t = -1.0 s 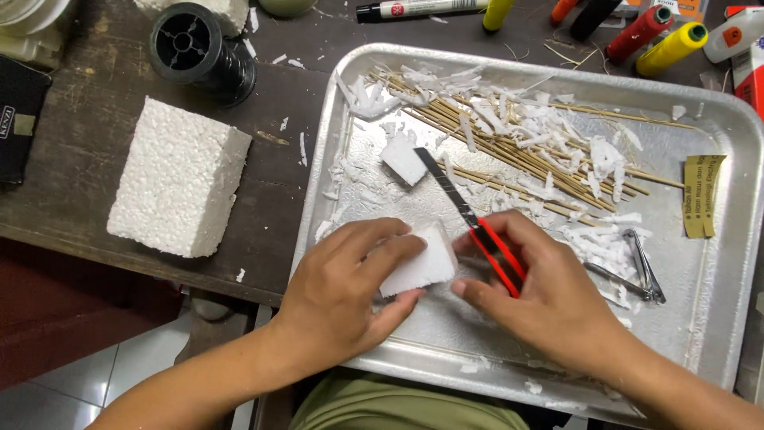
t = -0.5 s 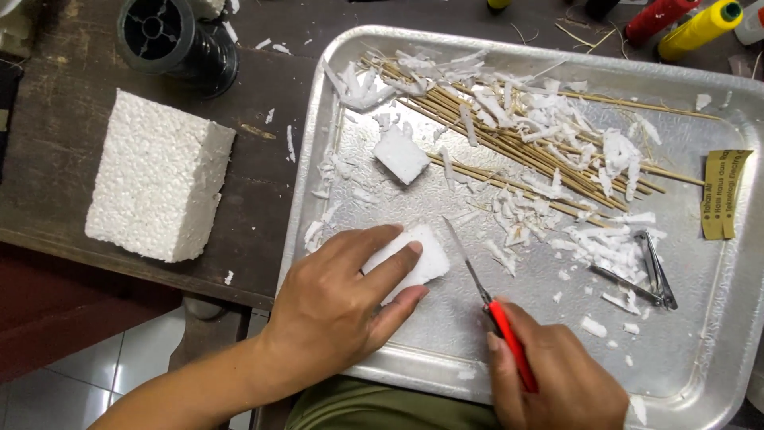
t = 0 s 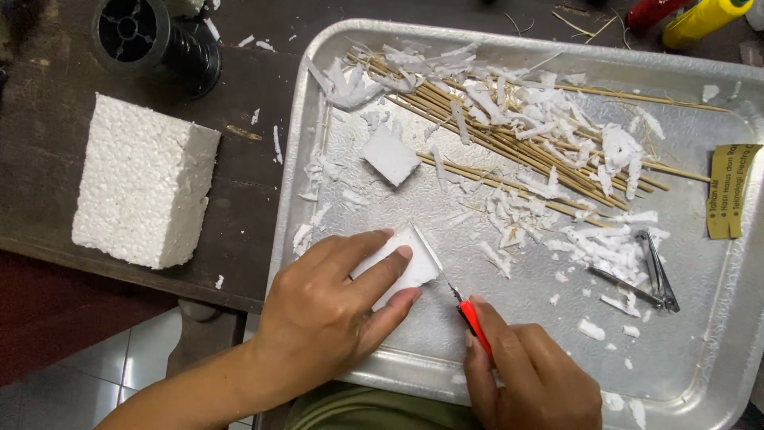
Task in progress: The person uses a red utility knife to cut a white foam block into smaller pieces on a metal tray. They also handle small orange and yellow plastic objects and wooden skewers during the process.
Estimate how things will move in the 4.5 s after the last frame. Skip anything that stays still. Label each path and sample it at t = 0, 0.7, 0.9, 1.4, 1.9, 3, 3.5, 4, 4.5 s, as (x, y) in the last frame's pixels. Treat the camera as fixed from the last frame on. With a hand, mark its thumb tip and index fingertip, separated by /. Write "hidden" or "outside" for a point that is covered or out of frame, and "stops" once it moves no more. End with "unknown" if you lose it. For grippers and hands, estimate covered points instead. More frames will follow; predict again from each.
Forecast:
red utility knife: (466, 308) (461, 304) (461, 303) (457, 296) (455, 293) (462, 299) (492, 332) (545, 247) (416, 189)
small white foam block: (395, 266) (393, 264) (394, 263) (393, 261) (395, 262) (393, 265) (387, 262) (314, 293) (309, 340)
thin white foam slice: hidden hidden hidden hidden hidden hidden (442, 230) (442, 230) (409, 217)
left hand: (417, 287)/(405, 253) (418, 283)/(404, 251) (418, 282)/(405, 252) (417, 281)/(404, 251) (417, 282)/(404, 252) (418, 281)/(403, 255) (411, 273)/(393, 245) (297, 296)/(330, 241) (321, 400)/(327, 283)
right hand: (486, 331)/(475, 298) (478, 329)/(475, 293) (480, 329)/(475, 293) (474, 324)/(471, 289) (475, 319)/(471, 288) (476, 327)/(474, 292) (515, 367)/(503, 324) (516, 294)/(548, 266) (420, 229)/(441, 205)

